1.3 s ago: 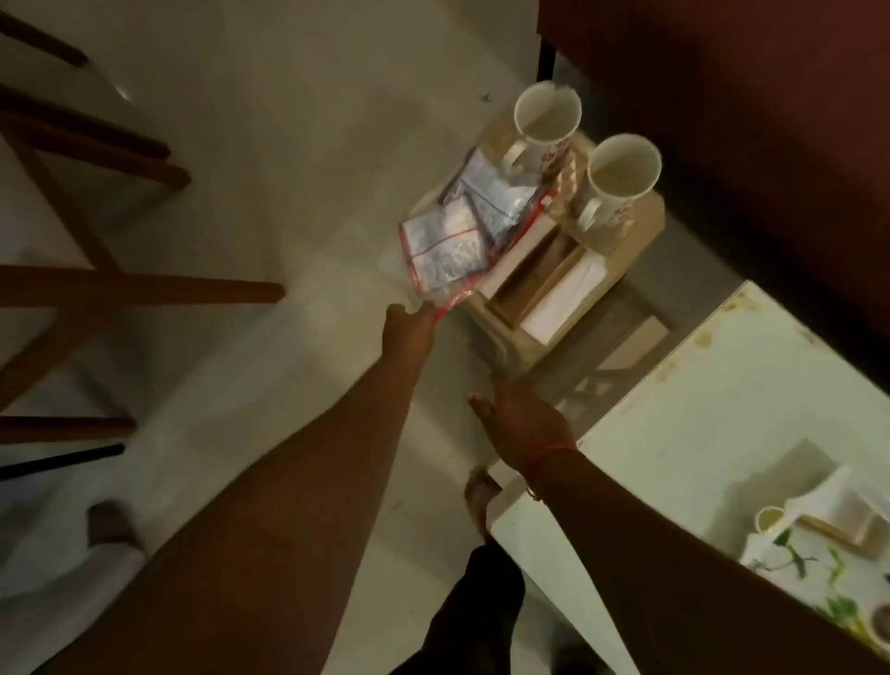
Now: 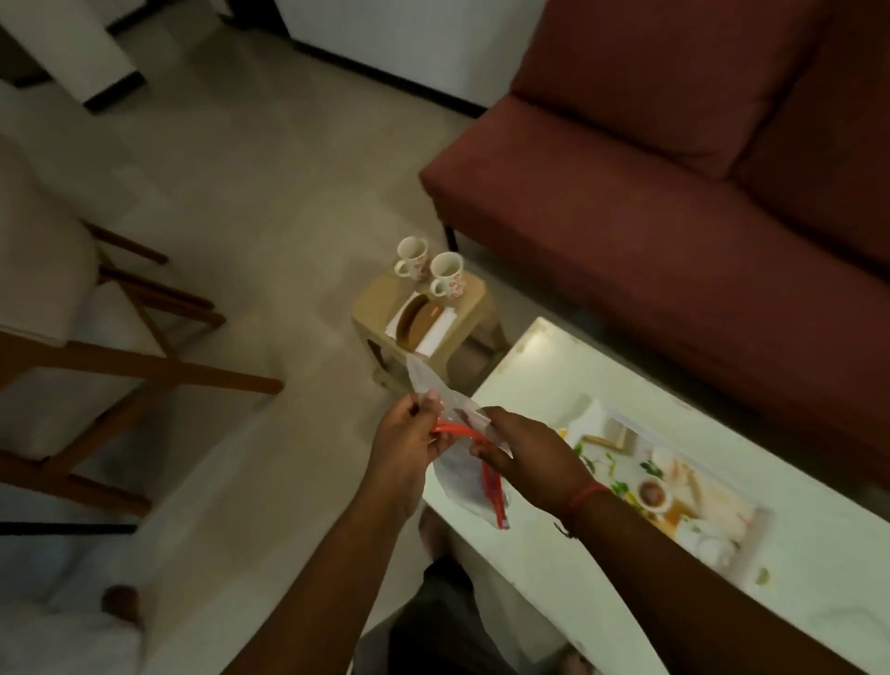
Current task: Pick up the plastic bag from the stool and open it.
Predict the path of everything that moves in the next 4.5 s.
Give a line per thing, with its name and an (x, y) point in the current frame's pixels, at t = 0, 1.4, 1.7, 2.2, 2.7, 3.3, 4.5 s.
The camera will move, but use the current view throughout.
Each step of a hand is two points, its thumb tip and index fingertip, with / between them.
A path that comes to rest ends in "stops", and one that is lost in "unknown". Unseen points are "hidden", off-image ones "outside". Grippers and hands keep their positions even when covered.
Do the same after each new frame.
clear plastic bag with red zip: (466, 452) (773, 653) (729, 606) outside outside outside outside
left hand: (436, 394)/(445, 400) (801, 561)/(820, 502) (805, 518)/(807, 517) outside outside outside outside
right hand: (473, 441)/(473, 424) (788, 556)/(787, 535) outside outside outside unknown

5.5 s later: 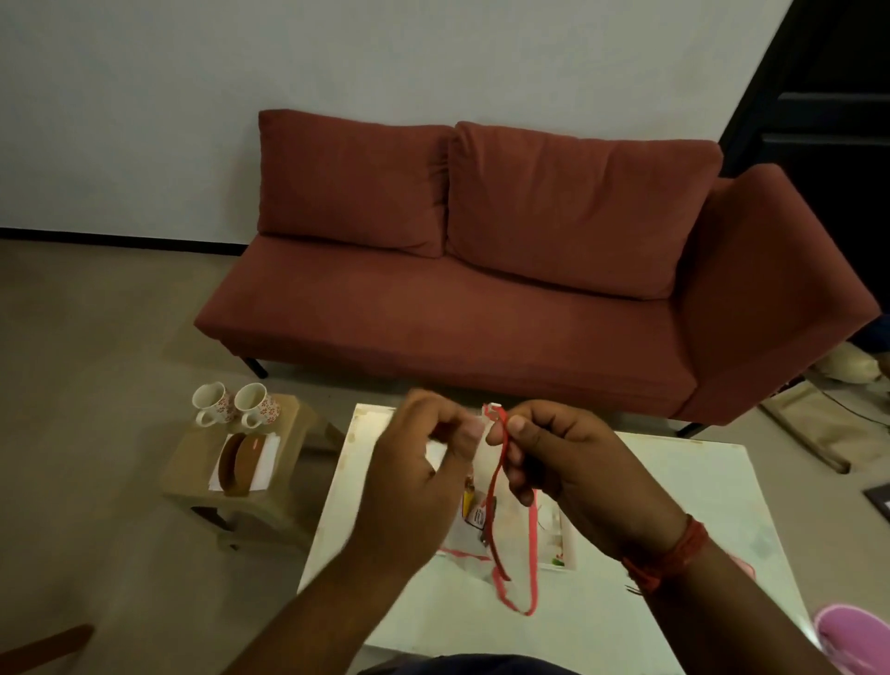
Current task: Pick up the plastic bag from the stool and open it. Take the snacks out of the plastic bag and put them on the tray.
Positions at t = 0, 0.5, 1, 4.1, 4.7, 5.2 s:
clear plastic bag with red zip: (498, 522) (529, 551) (526, 542) (507, 490) (464, 484) (433, 499)
salted peanuts packet: hidden hidden hidden hidden (489, 521) (571, 462)
left hand: (482, 412)/(479, 428) (513, 453)/(525, 457) (516, 447)/(538, 459) (433, 427)/(421, 416) (395, 419)/(398, 429) (339, 476)/(348, 478)
right hand: (512, 416)/(489, 443) (522, 424)/(513, 445) (538, 426)/(528, 443) unknown

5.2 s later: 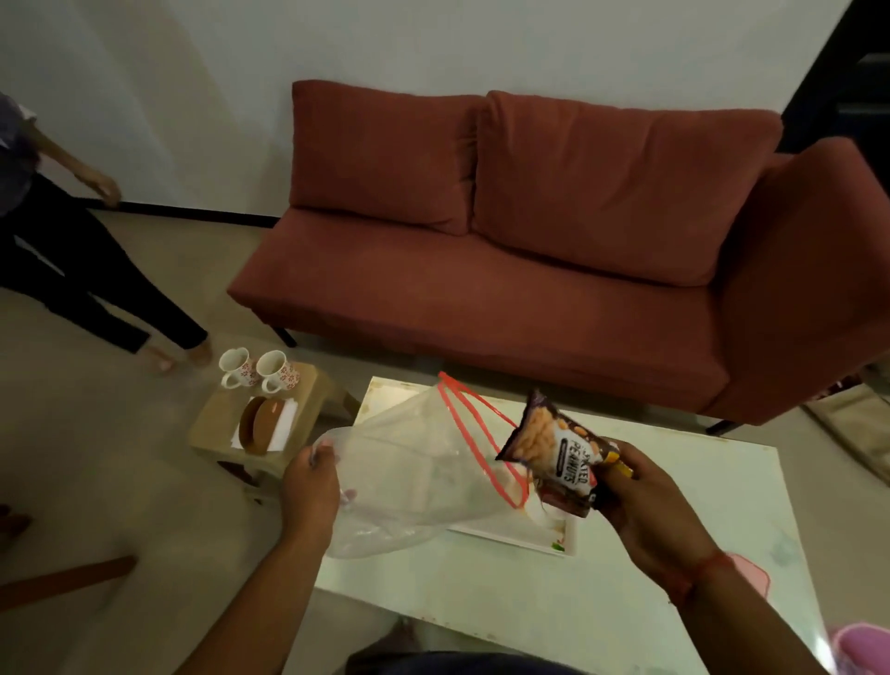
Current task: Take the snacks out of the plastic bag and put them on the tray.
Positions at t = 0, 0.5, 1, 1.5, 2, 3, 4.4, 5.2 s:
clear plastic bag with red zip: (417, 473) (370, 542) (357, 533) (385, 482) (498, 537) (663, 474) (581, 390) (626, 432)
salted peanuts packet: (556, 448) (530, 488) (511, 481) stops
red and yellow snack packet: (563, 495) (537, 532) (517, 525) hidden hidden hidden (519, 526) (519, 526)
left hand: (326, 443)/(336, 445) (284, 523)/(290, 524) (279, 506)/(289, 510) (313, 450)/(325, 459) (442, 455)/(445, 412) (561, 414)/(574, 398) (476, 296)/(522, 305) (574, 374)/(592, 349)
right hand: (598, 457)/(580, 444) (544, 503)/(542, 508) (532, 495)/(537, 509) (479, 480)/(483, 465) (567, 513)/(555, 465) (785, 457)/(778, 432) (625, 358)/(618, 341) (705, 411)/(678, 408)

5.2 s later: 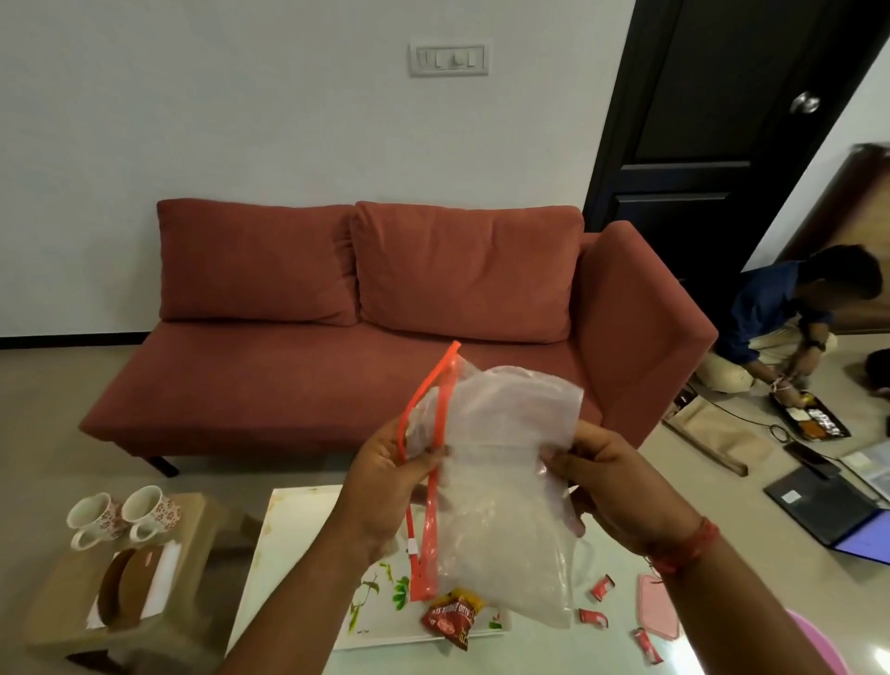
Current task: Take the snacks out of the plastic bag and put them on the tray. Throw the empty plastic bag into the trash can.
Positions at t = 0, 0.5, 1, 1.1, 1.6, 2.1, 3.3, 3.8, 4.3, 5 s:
clear plastic bag with red zip: (498, 487) (516, 502) (515, 484) (511, 491) (482, 541) (504, 538) (827, 657) (790, 649) (790, 649) hidden
left hand: (442, 446)/(451, 421) (446, 446)/(451, 442) (437, 467)/(444, 461) (396, 459)/(430, 446) (468, 557)/(477, 482) (450, 527)/(464, 518) (712, 633)/(715, 621) (673, 662)/(684, 648) (550, 664)/(538, 641) (415, 620)/(404, 586)
right hand: (546, 453)/(526, 456) (557, 474)/(547, 391) (574, 461)/(565, 472) (568, 460)/(561, 474) (496, 485)/(505, 447) (528, 530)/(537, 488) outside outside (676, 634)/(689, 616) (438, 561)/(468, 553)

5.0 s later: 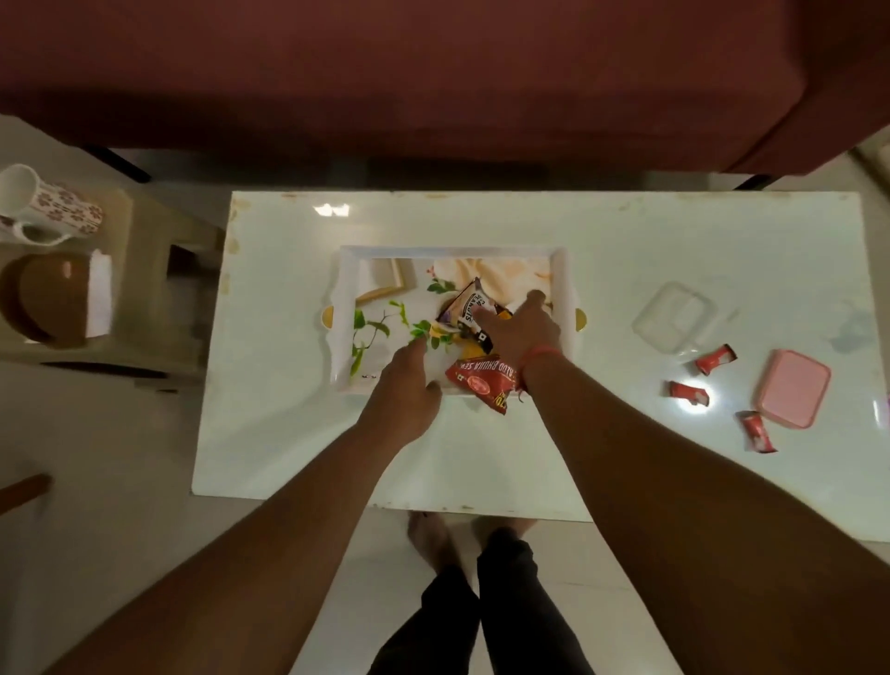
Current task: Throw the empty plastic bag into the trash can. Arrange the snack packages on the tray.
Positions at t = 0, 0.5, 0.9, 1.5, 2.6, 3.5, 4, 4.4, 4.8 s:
salted peanuts packet: (473, 310) (494, 284) (538, 274) (556, 276) stops
red and yellow snack packet: (487, 379) (487, 379) (487, 379) (498, 365) (557, 336) (562, 349) stops
left hand: (436, 380)/(421, 335) (486, 346)/(487, 290) (526, 333)/(532, 282) (473, 332)/(467, 306) (546, 384)/(545, 349) (490, 399)/(483, 352) (243, 353)/(227, 314) outside outside
right hand: (476, 308)/(524, 300) (515, 285)/(532, 264) (558, 275)/(572, 258) (534, 350)/(553, 337) (575, 334)/(577, 328) (578, 358)/(600, 343) (262, 343)/(300, 303) (29, 321)/(71, 275) outside/(20, 240)

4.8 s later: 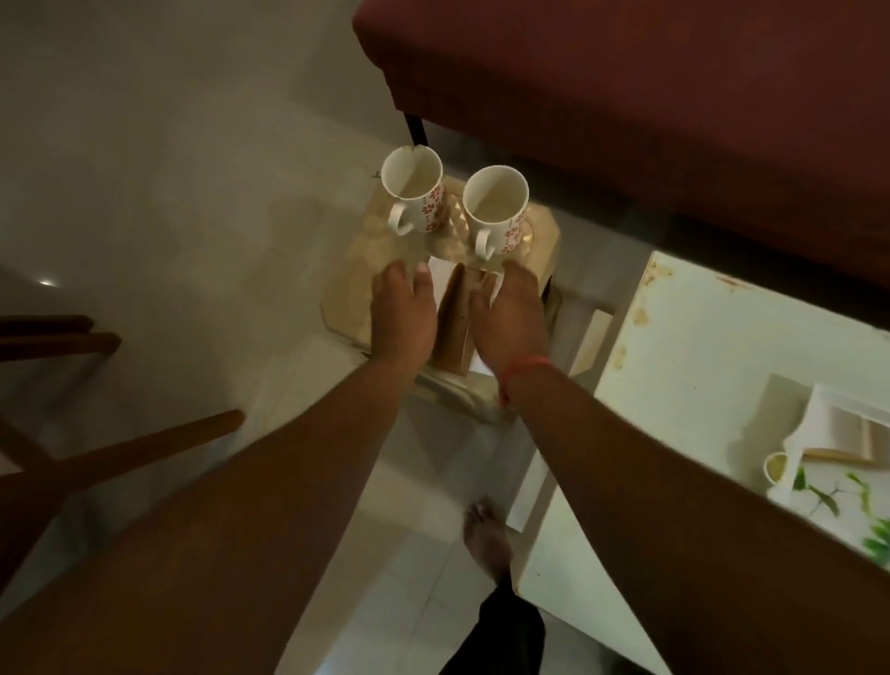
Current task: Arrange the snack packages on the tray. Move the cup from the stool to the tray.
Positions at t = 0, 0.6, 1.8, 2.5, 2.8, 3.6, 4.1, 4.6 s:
white mug with red pattern: (414, 187) (420, 202) outside outside outside outside outside hidden
white mug with red pattern: (496, 207) (489, 217) outside outside outside outside outside hidden
left hand: (421, 266)/(413, 270) (445, 202)/(434, 143) outside outside outside outside outside (546, 395)/(548, 358)
right hand: (476, 283)/(496, 262) (469, 227)/(483, 165) outside outside outside outside outside (656, 431)/(667, 392)

